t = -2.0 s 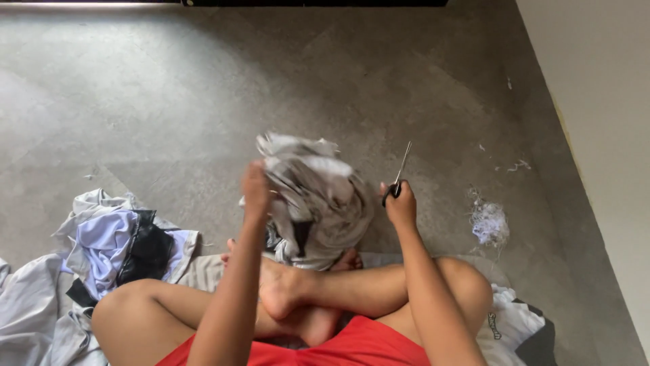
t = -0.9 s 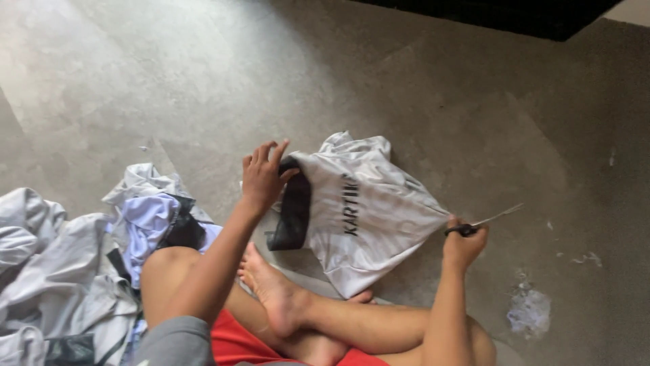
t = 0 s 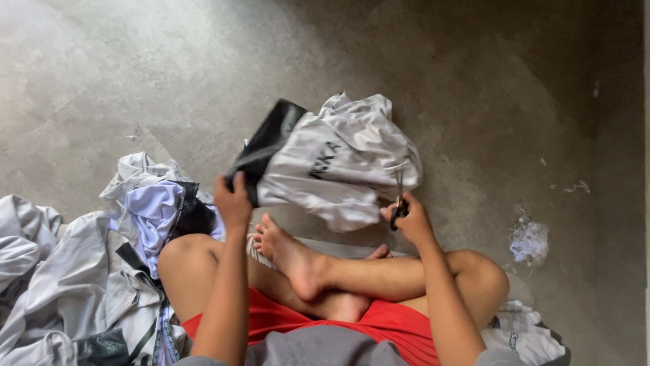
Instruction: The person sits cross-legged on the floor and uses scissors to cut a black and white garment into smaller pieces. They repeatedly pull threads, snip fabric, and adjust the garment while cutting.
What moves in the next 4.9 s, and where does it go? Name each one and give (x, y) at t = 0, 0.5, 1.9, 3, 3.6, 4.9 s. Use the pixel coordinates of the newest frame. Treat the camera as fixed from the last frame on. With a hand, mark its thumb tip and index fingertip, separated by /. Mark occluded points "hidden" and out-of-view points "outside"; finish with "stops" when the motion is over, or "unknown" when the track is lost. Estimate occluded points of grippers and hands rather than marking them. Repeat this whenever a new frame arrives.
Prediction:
black and white printed garment: (330, 163) (325, 166) (350, 180) (323, 179) (312, 184) (327, 184)
black-handled scissors: (399, 196) (420, 184) (466, 207) stops
left hand: (239, 173)/(235, 181) (357, 242)/(355, 207) (387, 198)/(384, 176) (316, 194)/(298, 180) (370, 202)/(372, 202) (382, 157)/(382, 151)
right hand: (381, 211)/(396, 207) (399, 191)/(408, 192) (426, 188)/(438, 174) (453, 183)/(451, 179) (379, 206)/(388, 191) (407, 210)/(420, 197)

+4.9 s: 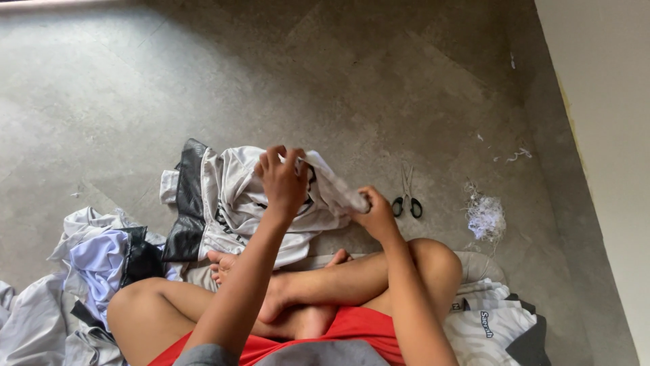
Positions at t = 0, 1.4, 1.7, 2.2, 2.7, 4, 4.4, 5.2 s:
black and white printed garment: (256, 201) (267, 209) (252, 212) (251, 211) (266, 221) (255, 212) (265, 216) (275, 218)
left hand: (304, 165)/(299, 158) (297, 216)/(283, 217) (292, 198)/(281, 187) (288, 218)/(279, 203) (256, 227)/(250, 210) (300, 198)/(297, 181) (336, 185)/(339, 180) (323, 220)/(316, 204)
right hand: (343, 211)/(356, 195) (342, 194)/(342, 191) (377, 184)/(377, 184) (322, 214)/(327, 194) (372, 183)/(367, 182) (333, 188)/(332, 177) (348, 201)/(339, 188) (396, 202)/(411, 199)

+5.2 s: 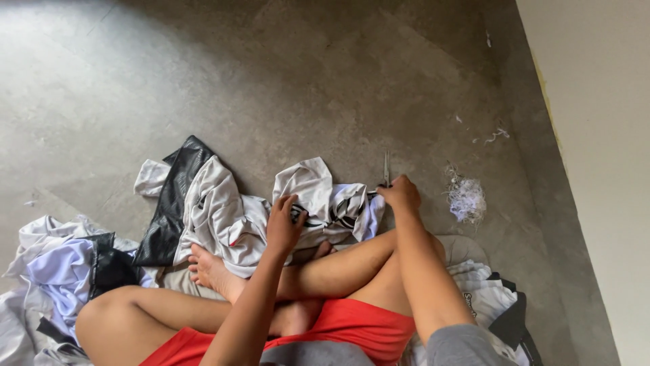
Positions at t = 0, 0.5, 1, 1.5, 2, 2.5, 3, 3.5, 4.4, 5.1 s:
black-handled scissors: (387, 178) (377, 176) (376, 168) (379, 149) (318, 215) (313, 209) (314, 207) (356, 184) (346, 175) (340, 180)
left hand: (304, 212)/(296, 196) (325, 207)/(322, 193) (314, 205)/(315, 201) (305, 195)/(307, 191) (292, 181)/(294, 178) (294, 186)/(301, 184) (302, 195)/(309, 196) (303, 204)/(303, 204) (319, 189)/(320, 185) (318, 185)/(319, 186)
right hand: (378, 189)/(393, 185) (378, 191)/(385, 182) (375, 180)/(383, 171) (377, 165)/(386, 155) (320, 222)/(314, 220) (315, 213)/(309, 220) (315, 208)/(314, 221) (340, 191)/(348, 183) (330, 189)/(340, 174) (327, 191)/(335, 174)

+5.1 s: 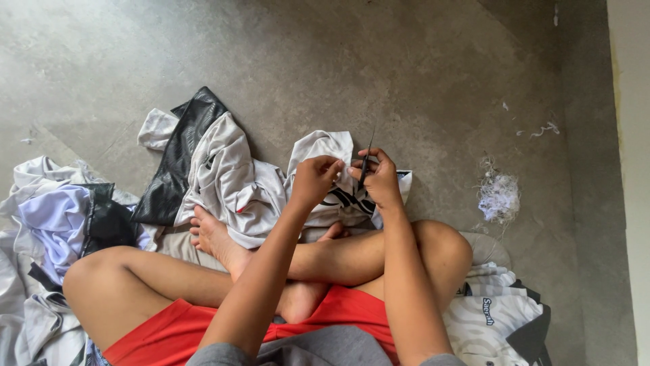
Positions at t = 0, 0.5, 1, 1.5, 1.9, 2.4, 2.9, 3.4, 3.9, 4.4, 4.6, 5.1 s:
black-handled scissors: (366, 161) (371, 166) (338, 184) (337, 181) (337, 178) (333, 179) (329, 174) (330, 178) stops
left hand: (341, 163)/(341, 164) (332, 161)/(335, 166) (313, 146)/(319, 151) (306, 146)/(310, 151) (313, 151)/(317, 156) (303, 157)/(307, 161) (317, 171)/(319, 174) (301, 172)/(305, 172) (315, 179)/(321, 179) (303, 179)/(320, 179) (307, 179)/(322, 176) (484, 186)/(485, 179)
right hand: (349, 171)/(360, 153) (358, 165)/(369, 152) (329, 201)/(331, 195) (329, 200)/(332, 197) (329, 195)/(330, 193) (330, 200)/(329, 197) (324, 196)/(327, 192) (341, 187)/(345, 167) (316, 184)/(312, 176) (327, 171)/(331, 169) (339, 166)/(336, 168) (521, 179)/(520, 163)

